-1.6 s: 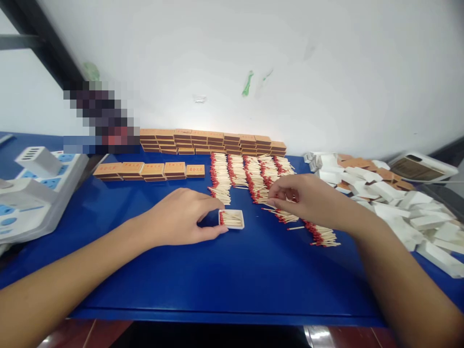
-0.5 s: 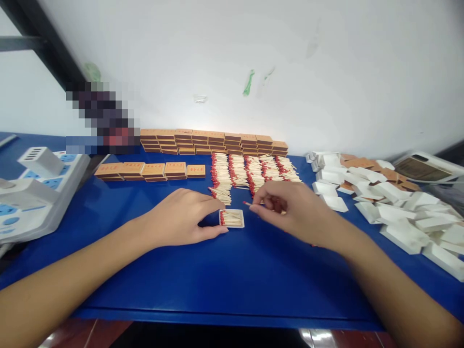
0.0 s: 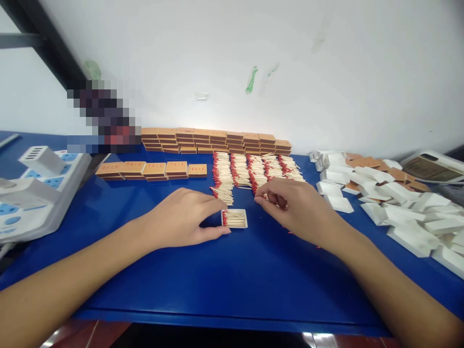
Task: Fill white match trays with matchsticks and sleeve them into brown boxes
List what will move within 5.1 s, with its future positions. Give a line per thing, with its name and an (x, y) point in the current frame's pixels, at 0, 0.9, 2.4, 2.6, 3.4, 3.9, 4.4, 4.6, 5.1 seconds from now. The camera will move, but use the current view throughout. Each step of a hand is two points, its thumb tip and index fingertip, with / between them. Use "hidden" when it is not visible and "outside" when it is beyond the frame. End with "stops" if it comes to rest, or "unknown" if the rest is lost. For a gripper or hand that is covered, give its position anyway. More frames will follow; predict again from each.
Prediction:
red-tipped matchstick: (260, 199) (247, 195) hidden hidden hidden hidden hidden hidden hidden
left hand: (226, 228)/(223, 214) (225, 224)/(221, 212) (227, 231)/(221, 218) (227, 231)/(220, 218) (225, 221)/(215, 214) (225, 222)/(213, 216) (225, 221)/(215, 215) (224, 222)/(214, 214) (227, 222)/(222, 213)
right hand: (259, 199)/(258, 203) (248, 191)/(250, 197) (245, 183)/(244, 184) (245, 182)/(245, 186) (237, 211)/(236, 214) (236, 210)/(234, 215) (239, 208)/(234, 211) (240, 207)/(234, 212) (246, 197)/(242, 201)

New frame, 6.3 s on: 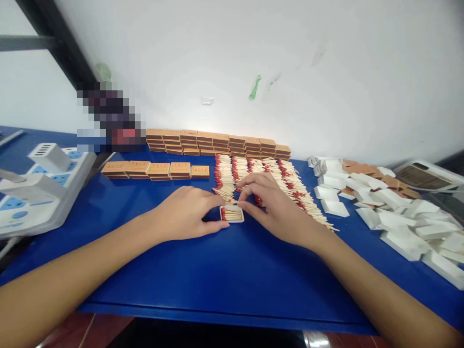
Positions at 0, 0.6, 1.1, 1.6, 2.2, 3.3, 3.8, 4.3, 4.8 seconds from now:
small bunch of matchsticks: hidden hidden (244, 188) (242, 191) (243, 192) (234, 206) (234, 208) (234, 213) (234, 214)
left hand: (226, 222)/(222, 212) (227, 222)/(214, 216) (227, 224)/(226, 210) (227, 223)/(225, 210) (226, 222)/(223, 210) (228, 221)/(221, 210) (228, 220)/(220, 211) (229, 224)/(212, 218) (229, 224)/(213, 218)
right hand: (242, 201)/(242, 205) (237, 209)/(237, 214) (251, 189)/(251, 190) (249, 189)/(249, 192) (249, 187)/(249, 194) (240, 210)/(238, 214) (241, 207)/(240, 211) (238, 211)/(234, 216) (239, 211)/(235, 216)

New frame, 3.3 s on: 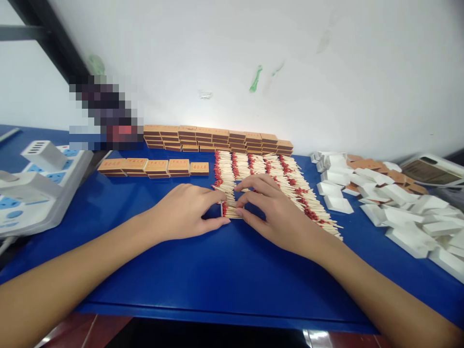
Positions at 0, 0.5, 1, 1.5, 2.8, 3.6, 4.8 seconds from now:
left hand: (228, 219)/(221, 207) (228, 218)/(220, 209) (229, 222)/(211, 216) (228, 222)/(212, 217) (229, 226)/(223, 213) stops
right hand: (240, 207)/(238, 212) (241, 205)/(240, 209) (238, 209)/(234, 214) (239, 208)/(235, 214) (250, 192)/(248, 193) (244, 190)/(245, 192) (246, 196)/(253, 201)

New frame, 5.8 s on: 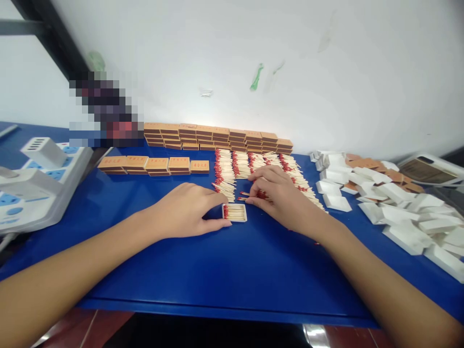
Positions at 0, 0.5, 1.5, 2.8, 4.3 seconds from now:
few red-tipped matchsticks: (244, 197) (243, 198) (243, 196) (246, 193) (233, 210)
right hand: (249, 197)/(255, 201) (247, 196)/(250, 201) (247, 194)/(250, 201) (250, 192)/(253, 197) (237, 212)/(241, 215)

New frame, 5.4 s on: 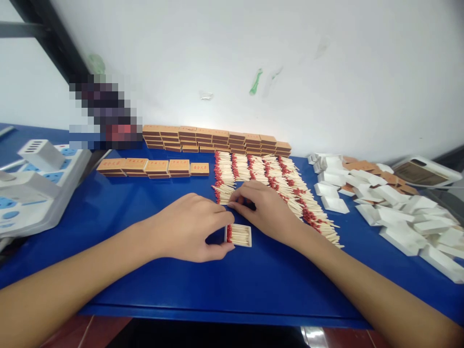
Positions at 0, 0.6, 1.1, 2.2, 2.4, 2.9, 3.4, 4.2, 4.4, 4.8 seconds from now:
white match tray: (239, 235) (236, 228) (235, 226) (234, 216) (234, 216) (234, 216) (234, 216) (231, 216) (231, 216) (238, 232)
red-tipped matchstick: (226, 204) (233, 207) (236, 207) (234, 211) (233, 211) (233, 212) (233, 212) hidden hidden hidden
left hand: (230, 242)/(221, 232) (229, 235)/(221, 227) (228, 233)/(220, 224) (227, 224)/(217, 217) (227, 224)/(212, 219) (227, 224)/(210, 220) (227, 224)/(211, 219) (228, 224)/(212, 220) (227, 224)/(214, 219) (231, 238)/(224, 230)
right hand: (233, 202)/(233, 206) (240, 204)/(242, 208) (239, 205)/(244, 209) (238, 210)/(242, 213) (236, 209)/(241, 212) (235, 210)/(240, 214) (235, 210)/(238, 213) (237, 219)/(234, 224) (237, 222)/(233, 227) (236, 199)/(236, 199)

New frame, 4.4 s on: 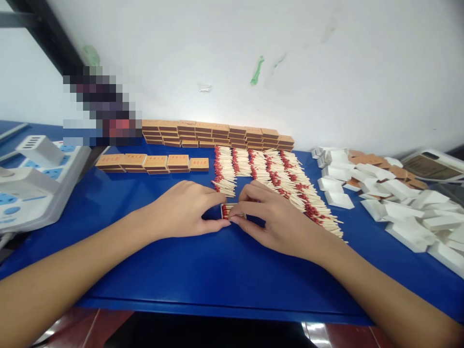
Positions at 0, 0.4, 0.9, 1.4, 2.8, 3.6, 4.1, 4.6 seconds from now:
white match tray: (231, 212) (238, 227) (235, 218) (234, 216) (232, 210) (232, 212) (230, 212) (237, 223)
red-tipped matchstick: hidden hidden hidden (243, 173) (255, 213) (231, 209) (229, 212) hidden
left hand: (227, 220)/(214, 214) (231, 234)/(223, 226) (227, 226)/(220, 217) (226, 224)/(219, 216) (224, 218)/(216, 211) (225, 220)/(213, 215) (226, 221)/(213, 214) (229, 232)/(220, 222)
right hand: (236, 217)/(233, 223) (236, 194)/(236, 194) (245, 175)/(248, 177) (243, 172)/(247, 176) (260, 207)/(262, 210) (238, 212)/(240, 215) (238, 214)/(237, 221) (227, 184)/(231, 189)

